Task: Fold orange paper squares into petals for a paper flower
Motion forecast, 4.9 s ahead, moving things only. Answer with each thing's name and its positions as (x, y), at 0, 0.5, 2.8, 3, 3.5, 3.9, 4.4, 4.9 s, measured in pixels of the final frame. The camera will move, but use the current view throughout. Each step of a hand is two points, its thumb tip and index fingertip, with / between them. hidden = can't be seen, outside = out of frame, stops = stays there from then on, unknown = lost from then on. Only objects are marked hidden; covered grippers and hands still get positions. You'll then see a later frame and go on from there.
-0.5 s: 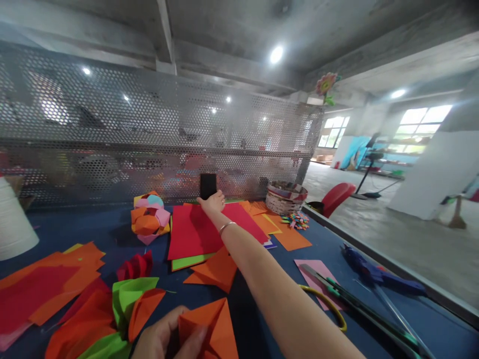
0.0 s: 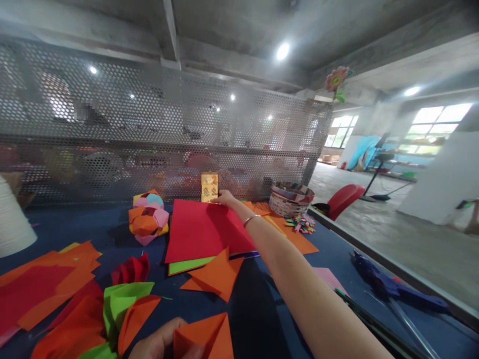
orange paper petal: hidden outside (197, 320) (199, 319) (203, 322) (206, 333) outside outside
right hand: (213, 188)/(217, 188) (223, 188)/(226, 187) (206, 322)/(208, 322) (204, 323)/(206, 321) (204, 318)/(206, 316) (202, 325)/(206, 324) outside (211, 357)/outside

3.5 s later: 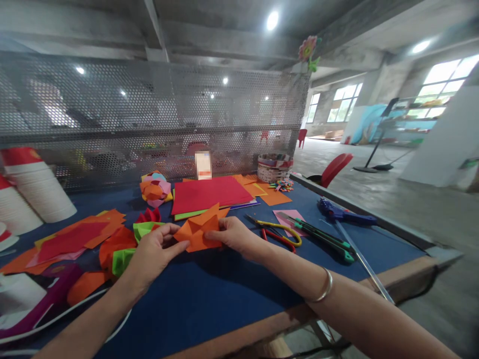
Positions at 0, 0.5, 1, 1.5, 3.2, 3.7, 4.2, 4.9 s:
orange paper petal: (198, 234) (200, 237) (194, 248) (198, 247) (195, 231) (193, 238) (189, 237) (187, 250)
left hand: (191, 233)/(187, 234) (190, 239)/(188, 223) (190, 228)/(183, 232) (195, 234)/(188, 227) unknown
right hand: (199, 233)/(201, 235) (198, 235)/(201, 238) (195, 252)/(202, 254) (204, 249)/(195, 253) (195, 241)/(193, 229) (201, 243)/(190, 228) (197, 239)/(201, 245) (198, 248)/(200, 250)

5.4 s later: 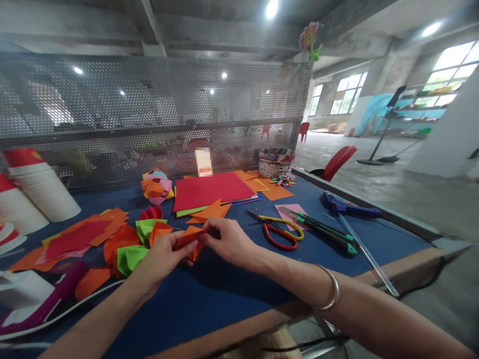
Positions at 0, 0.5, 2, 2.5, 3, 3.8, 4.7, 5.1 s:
orange paper petal: (192, 242) (191, 240) (181, 239) (190, 237) (192, 238) (195, 235) stops
right hand: (202, 237)/(202, 241) (202, 237)/(201, 239) (192, 245)/(193, 246) (200, 237)/(200, 236) (203, 234)/(200, 222) (205, 235)/(201, 236) (208, 239)/(198, 244) (199, 242)/(201, 248)

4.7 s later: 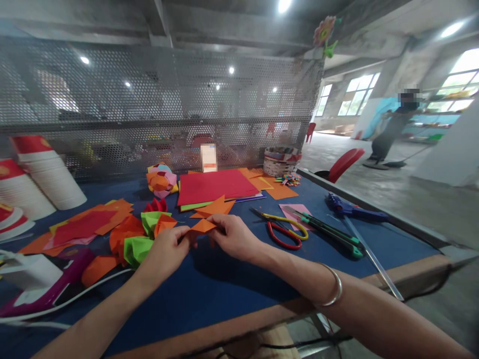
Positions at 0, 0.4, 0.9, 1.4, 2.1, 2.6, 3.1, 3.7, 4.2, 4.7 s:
orange paper petal: (202, 227) (203, 229) (204, 227) (202, 225) (200, 222) (201, 220) (197, 235) (196, 232) (166, 228) (127, 224)
right hand: (212, 233)/(203, 238) (204, 236)/(205, 242) (199, 232)/(211, 242) (199, 229)/(202, 231) (202, 223)/(207, 230) (202, 225)/(207, 232) (205, 236)/(206, 247) (203, 232)/(205, 237) (214, 213)/(216, 209) (217, 207)/(217, 201)

